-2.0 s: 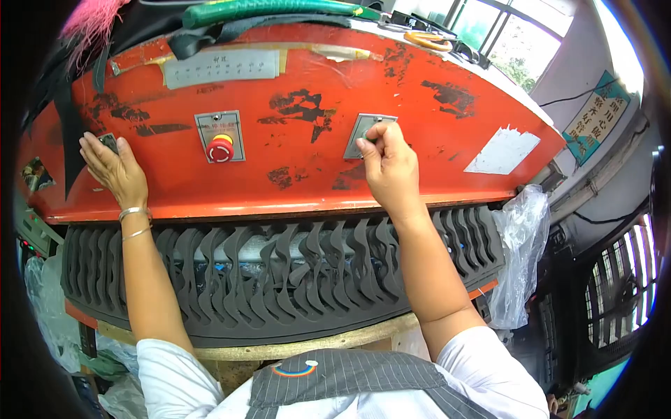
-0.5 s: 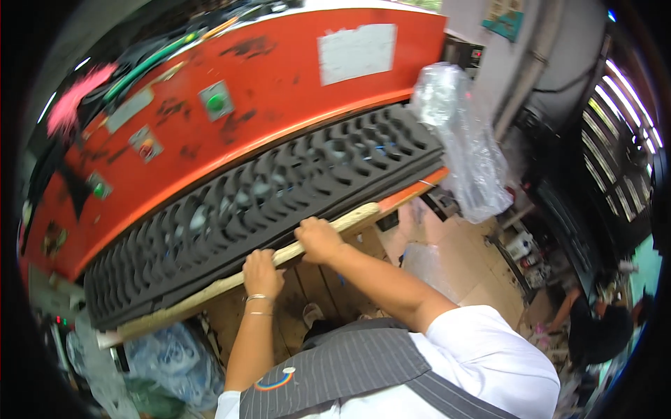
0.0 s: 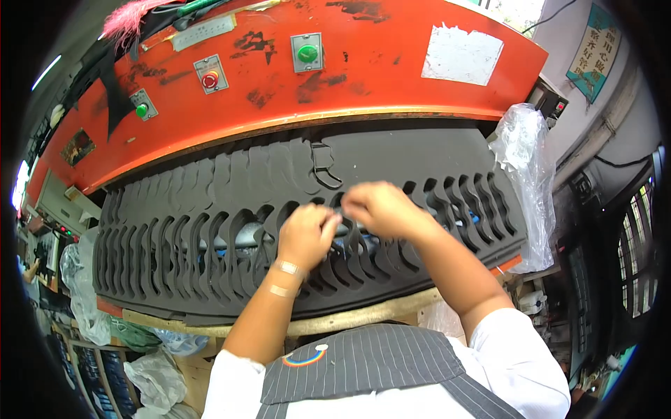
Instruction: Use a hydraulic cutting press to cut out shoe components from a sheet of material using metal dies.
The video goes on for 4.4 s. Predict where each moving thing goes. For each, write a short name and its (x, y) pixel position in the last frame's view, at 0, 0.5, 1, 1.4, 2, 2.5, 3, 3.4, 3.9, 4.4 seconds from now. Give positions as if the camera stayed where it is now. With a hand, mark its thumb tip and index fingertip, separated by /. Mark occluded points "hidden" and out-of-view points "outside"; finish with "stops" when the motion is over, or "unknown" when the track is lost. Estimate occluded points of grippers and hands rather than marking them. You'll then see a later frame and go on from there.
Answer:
curved metal cutting die: (325, 166) (324, 156) (341, 160) (344, 163) (343, 173) stops
sliding press tray with wrapped handle bar: (309, 326) (309, 326) (309, 326) (309, 326) (309, 326) (309, 326) (293, 326) (295, 318) (302, 320) (292, 322)
left hand: (341, 222)/(332, 218) (334, 177)/(319, 171) (325, 182)/(331, 167) (326, 183)/(333, 167) (122, 153)/(105, 160) (159, 169)/(131, 160) (348, 343)/(349, 314) (343, 319)/(340, 303) (353, 327)/(339, 306) (350, 201)/(344, 197)
right hand: (350, 214)/(349, 209) (322, 171)/(326, 170) (344, 185)/(341, 169) (361, 216)/(350, 175) (306, 122)/(317, 96) (293, 198)/(300, 161) (388, 330)/(393, 303) (378, 313)/(382, 288) (383, 316)/(387, 293) (342, 177)/(341, 171)

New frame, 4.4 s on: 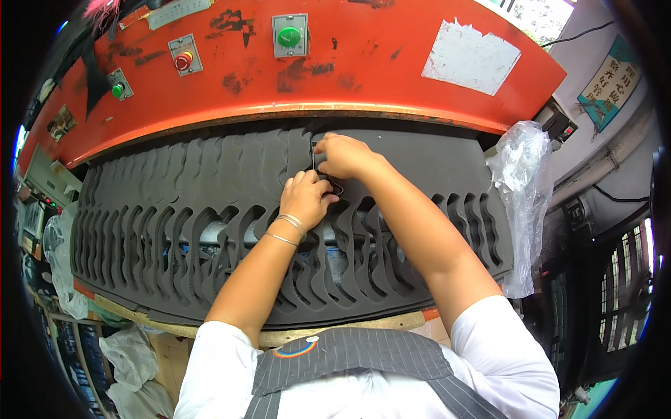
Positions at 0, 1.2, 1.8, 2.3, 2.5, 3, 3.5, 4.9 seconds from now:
curved metal cutting die: (321, 168) (350, 154) (352, 165) (349, 179) hidden hidden hidden (366, 201)
sliding press tray with wrapped handle bar: (288, 335) (288, 335) (288, 335) (288, 335) (288, 335) (288, 335) (359, 288) (369, 411)
left hand: (330, 195)/(324, 189) (318, 149)/(321, 123) (325, 151)/(322, 138) (96, 143)/(90, 137) (76, 121)/(58, 129) (206, 204)/(197, 181) (331, 309)/(343, 278) (378, 241)/(371, 234)
right hand: (324, 167)/(324, 158) (353, 198)/(354, 155) (360, 214)/(353, 168) (313, 151)/(327, 101) (291, 93)/(310, 76) (281, 311)/(267, 289) (371, 303)/(382, 272) (375, 218)/(370, 205)

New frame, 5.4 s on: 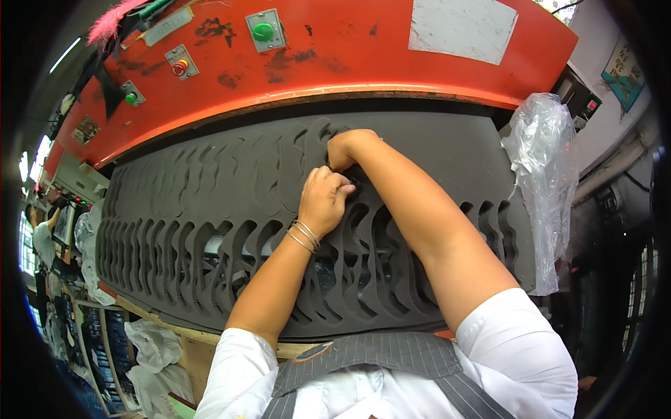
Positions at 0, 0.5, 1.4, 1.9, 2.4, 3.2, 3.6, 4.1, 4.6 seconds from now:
curved metal cutting die: (333, 155) (376, 141) (375, 166) (361, 142) (361, 142) (361, 142) (361, 142) (361, 142) (347, 115)
sliding press tray with wrapped handle bar: (294, 349) (294, 349) (294, 349) (294, 349) (294, 349) (294, 279) (315, 266) (309, 276) (296, 307)
left hand: (349, 186)/(345, 185) (362, 197)/(352, 192) (355, 157)/(351, 133) (201, 135)/(198, 127) (103, 140)/(91, 152) (345, 299)/(347, 269) (346, 270)/(334, 251) (355, 284)/(337, 267) (361, 160)/(357, 156)
right hand: (340, 176)/(345, 163) (367, 143)/(359, 142) (379, 218)/(388, 178) (367, 159)/(384, 119) (271, 115)/(282, 104) (359, 293)/(367, 268) (350, 265)/(353, 251) (357, 281)/(361, 262) (352, 134)/(349, 126)

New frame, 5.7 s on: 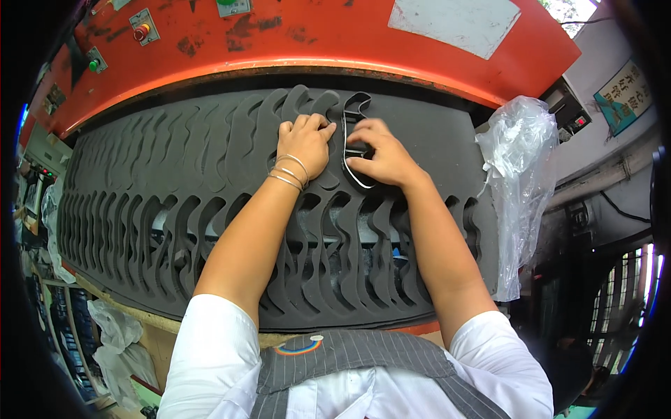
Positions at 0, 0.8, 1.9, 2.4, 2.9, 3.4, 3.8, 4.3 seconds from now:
curved metal cutting die: (355, 139) (344, 159) hidden hidden hidden (342, 132) (339, 131) (328, 122)
stack of dark grey foam sheets: (288, 201) (288, 201) (288, 201) (288, 201) (288, 201) (288, 201) (266, 165) (311, 160)
sliding press tray with wrapped handle bar: (275, 338) (275, 338) (251, 314) (269, 311) (262, 313) (267, 341) stops
left hand: (323, 140)/(333, 127) (304, 152)/(308, 143) (243, 321)/(248, 307) (278, 320)/(268, 298) (282, 310)/(268, 292) (311, 243)/(305, 234) (338, 179)/(331, 169) (315, 176)/(302, 166)
right hand: (349, 168)/(350, 142) (352, 193)/(370, 139) (267, 323)/(274, 306) (297, 314)/(299, 302) (301, 306)/(301, 289) (392, 169)/(397, 162) (446, 141)/(459, 153) (437, 137)/(450, 152)

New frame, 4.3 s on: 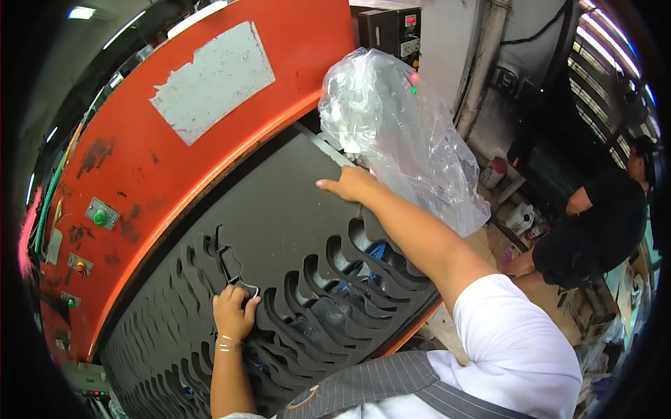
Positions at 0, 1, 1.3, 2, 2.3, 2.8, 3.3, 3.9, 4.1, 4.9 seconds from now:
curved metal cutting die: (232, 263) (249, 270) (243, 246) (269, 255) (272, 253) (237, 277) stops
stack of dark grey foam sheets: (246, 293) (235, 337) stops
sliding press tray with wrapped handle bar: outside outside outside outside outside outside outside (276, 410) (278, 408) (280, 418)
left hand: (259, 300)/(246, 300) (269, 293)/(256, 294) (270, 278)/(263, 281) (252, 255)/(236, 233) (254, 249)/(238, 229) (122, 353)/(112, 353) (130, 377)/(120, 369) (296, 404)/(283, 385) (299, 395)/(279, 381) (301, 403)/(287, 392)
right hand: (321, 185)/(348, 178) (254, 279)/(259, 275) (253, 259)/(252, 256) (307, 289)/(284, 255) (305, 282)/(285, 249) (198, 333)/(181, 304) (176, 355)/(176, 348) (307, 397)/(301, 383) (303, 387)/(294, 377) (318, 390)/(316, 381)

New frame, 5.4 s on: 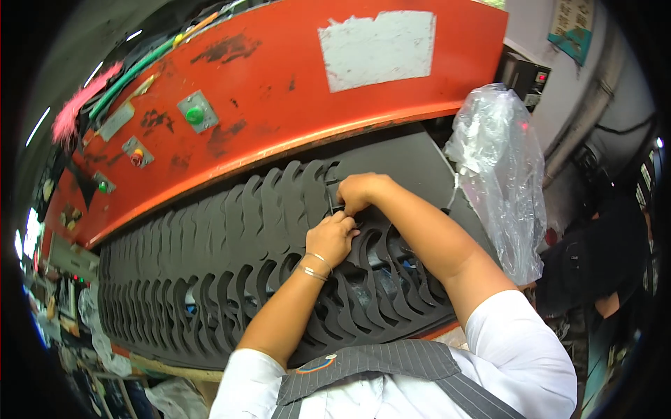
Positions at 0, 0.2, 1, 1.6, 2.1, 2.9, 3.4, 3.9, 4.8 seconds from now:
curved metal cutting die: (335, 193) (337, 190) (369, 190) (368, 184) (386, 211) stops
sliding press tray with wrapped handle bar: (215, 375) (215, 375) (215, 375) (215, 375) (215, 375) (215, 375) (342, 350) (350, 384) (347, 408)
left hand: (355, 229)/(350, 224) (355, 218)/(349, 216) (347, 197)/(349, 193) (348, 194)/(352, 182) (234, 231)/(231, 221) (139, 280)/(144, 277) (344, 360)/(350, 342) (397, 347)/(381, 341) (439, 365)/(431, 354)
right hand: (353, 217)/(346, 204) (348, 207)/(350, 198) (370, 212)/(368, 198) (386, 230)/(372, 193) (353, 253)/(350, 216) (211, 291)/(201, 275) (327, 332)/(326, 318) (432, 375)/(431, 368) (443, 272)/(440, 264)

